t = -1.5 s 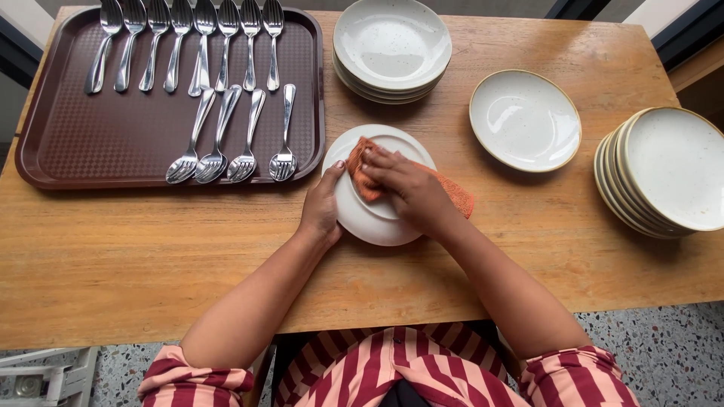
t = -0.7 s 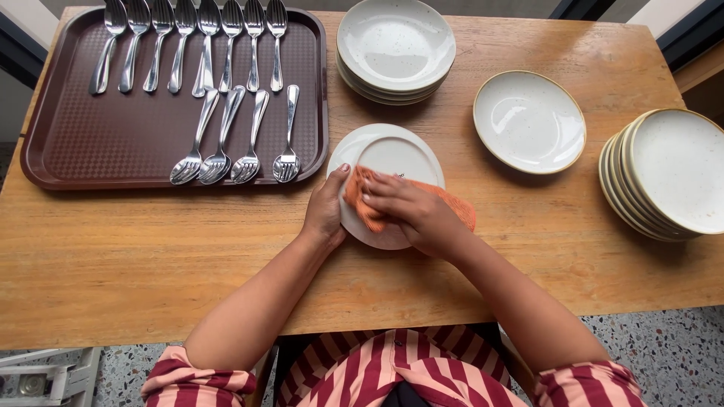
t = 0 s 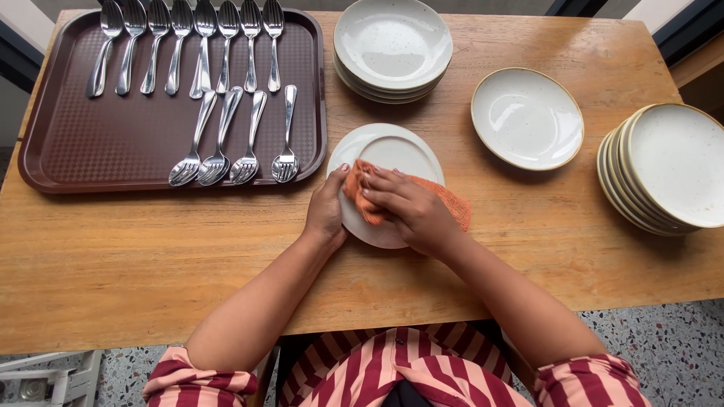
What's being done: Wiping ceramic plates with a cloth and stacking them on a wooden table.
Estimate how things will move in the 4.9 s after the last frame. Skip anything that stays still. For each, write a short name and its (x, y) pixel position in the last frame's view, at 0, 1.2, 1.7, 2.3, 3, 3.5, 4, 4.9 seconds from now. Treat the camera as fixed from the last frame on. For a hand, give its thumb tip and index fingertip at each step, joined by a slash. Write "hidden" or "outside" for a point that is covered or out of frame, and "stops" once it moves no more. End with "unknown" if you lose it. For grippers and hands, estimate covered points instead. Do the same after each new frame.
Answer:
orange cloth: (405, 197) (423, 160) (390, 156) (403, 220) (454, 189) (409, 156) (407, 225) (437, 162)
left hand: (350, 162)/(359, 169) (350, 160)/(360, 161) (354, 165)/(362, 165) (311, 168)/(375, 168) (357, 170)/(371, 165) (354, 167)/(368, 163) (326, 153)/(376, 152) (340, 157)/(369, 155)
right hand: (378, 204)/(362, 195) (421, 146)/(409, 128) (347, 158)/(338, 158) (359, 239)/(342, 219) (449, 186)/(452, 159) (358, 157)/(351, 141) (373, 248)/(345, 227) (418, 147)/(418, 134)

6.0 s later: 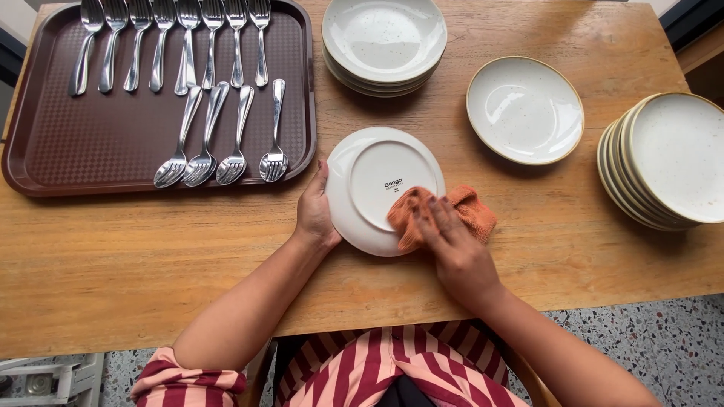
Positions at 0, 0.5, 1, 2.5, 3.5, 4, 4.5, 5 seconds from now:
white speckled plate with gold rim: (385, 191) (387, 194) (382, 191) (377, 187) (380, 186) (368, 169) (387, 173) (401, 179)
orange cloth: (441, 216) (410, 141) (382, 206) (398, 193) (402, 184) (437, 164) (437, 203) (437, 203)
left hand: (327, 156)/(356, 155) (326, 159)/(351, 155) (314, 164)/(359, 166) (330, 158)/(355, 156) (336, 156)/(357, 155) (328, 163)/(340, 161) (387, 233)/(386, 214) (392, 232)/(405, 215)
right hand: (431, 238)/(413, 220) (394, 134)/(390, 130) (341, 233)/(327, 213) (385, 216)/(365, 211) (372, 201)/(364, 189) (452, 181)/(445, 159) (466, 157)/(426, 134) (459, 151)/(429, 147)

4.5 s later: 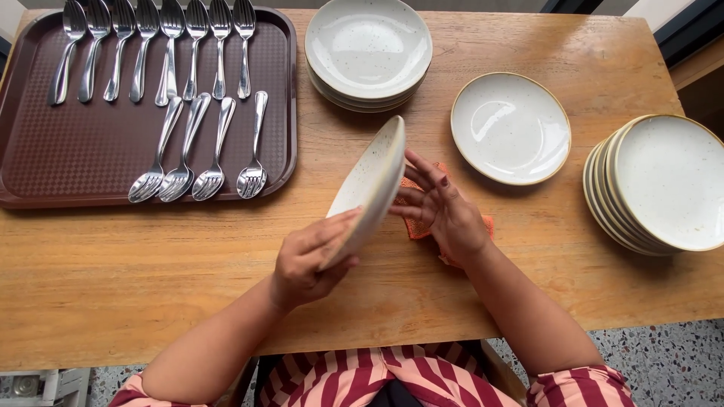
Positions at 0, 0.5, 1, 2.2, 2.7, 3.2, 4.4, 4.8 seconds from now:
white speckled plate with gold rim: (364, 194) (379, 200) (382, 182) (369, 32) (369, 45) stops
white speckled plate with gold rim: (510, 129) (510, 129) (510, 129) (510, 129) (510, 129) (510, 129) (500, 106) (409, 156)
left hand: (361, 258)/(360, 238) (367, 255)/(382, 237) (305, 193)/(319, 158) (290, 23)/(290, 19) (306, 36)/(300, 34) (307, 48)/(285, 35) (419, 98)/(416, 87) (338, 145)/(373, 130)
right hand: (445, 180)/(408, 153) (440, 172)/(410, 166) (452, 177)/(426, 151) (442, 37)/(444, 15) (430, 57)/(438, 33) (442, 42)/(456, 32) (558, 114)/(570, 86) (483, 134)/(483, 109)

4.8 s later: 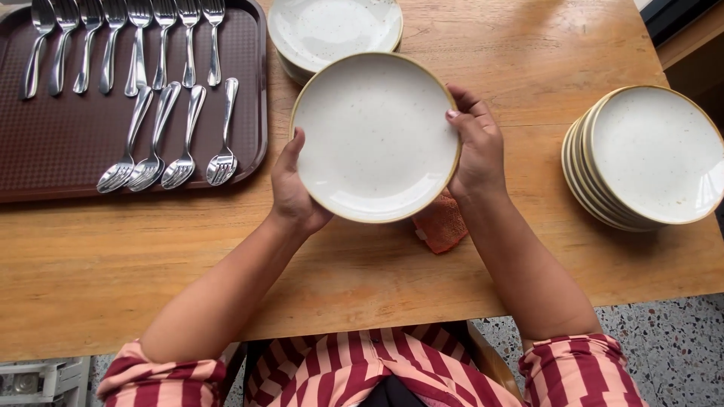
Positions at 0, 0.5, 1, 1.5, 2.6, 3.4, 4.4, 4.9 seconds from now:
white speckled plate with gold rim: (376, 138) (328, 168) (326, 165) (325, 165) (316, 165) (330, 172) stops
orange cloth: (439, 224) (439, 224) (434, 184) (451, 165) (324, 136) (336, 167) (296, 150) (344, 147)
left hand: (298, 127)/(338, 112) (252, 157)/(295, 138) (251, 156)/(293, 138) (251, 156)/(293, 136) (251, 155)/(295, 138) (263, 149)/(311, 144) (262, 144)/(311, 143) (268, 150)/(314, 146)
right hand: (454, 114)/(454, 89) (417, 149)/(410, 121) (458, 148)/(456, 148) (473, 125)/(478, 105) (340, 176)/(337, 144) (353, 184)/(352, 171) (302, 162)/(309, 160) (355, 161)/(364, 158)

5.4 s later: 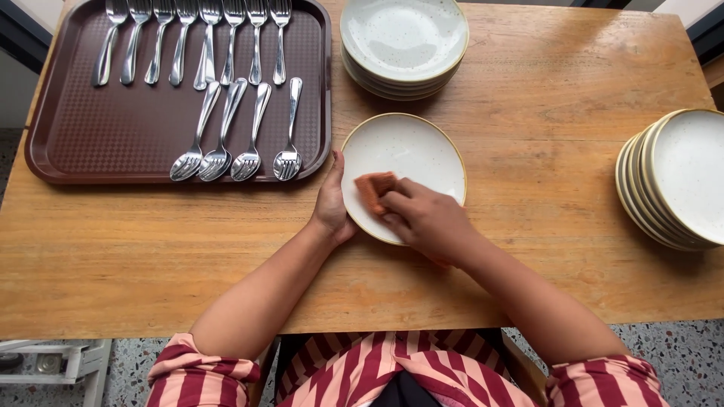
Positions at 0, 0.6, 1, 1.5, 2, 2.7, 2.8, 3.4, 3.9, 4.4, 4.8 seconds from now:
orange cloth: (382, 196) (367, 184) (424, 148) (391, 187) (370, 152) (382, 139) (368, 161) (402, 134) (427, 163) (370, 183) (431, 144)
left hand: (340, 150)/(387, 158) (337, 156)/(375, 166) (341, 149)/(386, 152) (343, 149)/(391, 156) (343, 147)/(382, 150) (339, 148)/(382, 148) (337, 148)/(376, 148) (344, 145)/(388, 151) (343, 151)/(385, 150) (339, 154)/(379, 166) (349, 151)/(384, 151)
right hand: (385, 219)/(386, 207) (359, 211)/(365, 205) (414, 164)/(423, 161) (382, 209)/(387, 197) (356, 177)/(362, 171) (368, 160)/(375, 160) (353, 194)/(362, 185) (386, 154)/(393, 151) (420, 186)/(431, 179) (359, 212)/(368, 205) (416, 161)/(426, 161)

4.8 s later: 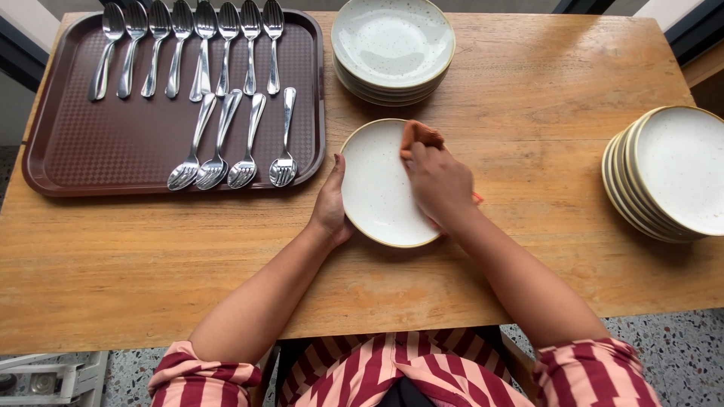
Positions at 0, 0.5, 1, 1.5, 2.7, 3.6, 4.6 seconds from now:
orange cloth: (422, 145) (387, 196) (363, 156) (430, 145) (442, 148) (385, 212) (429, 151)
left hand: (342, 153)/(376, 152) (343, 158)/(387, 161) (337, 157)/(377, 157) (343, 163)/(385, 160) (346, 173)/(379, 162) stops
right hand: (407, 162)/(418, 162) (384, 225)/(387, 214) (352, 186)/(359, 181) (415, 164)/(423, 160) (432, 169)/(437, 162) (384, 238)/(387, 224) (420, 171)/(425, 163)

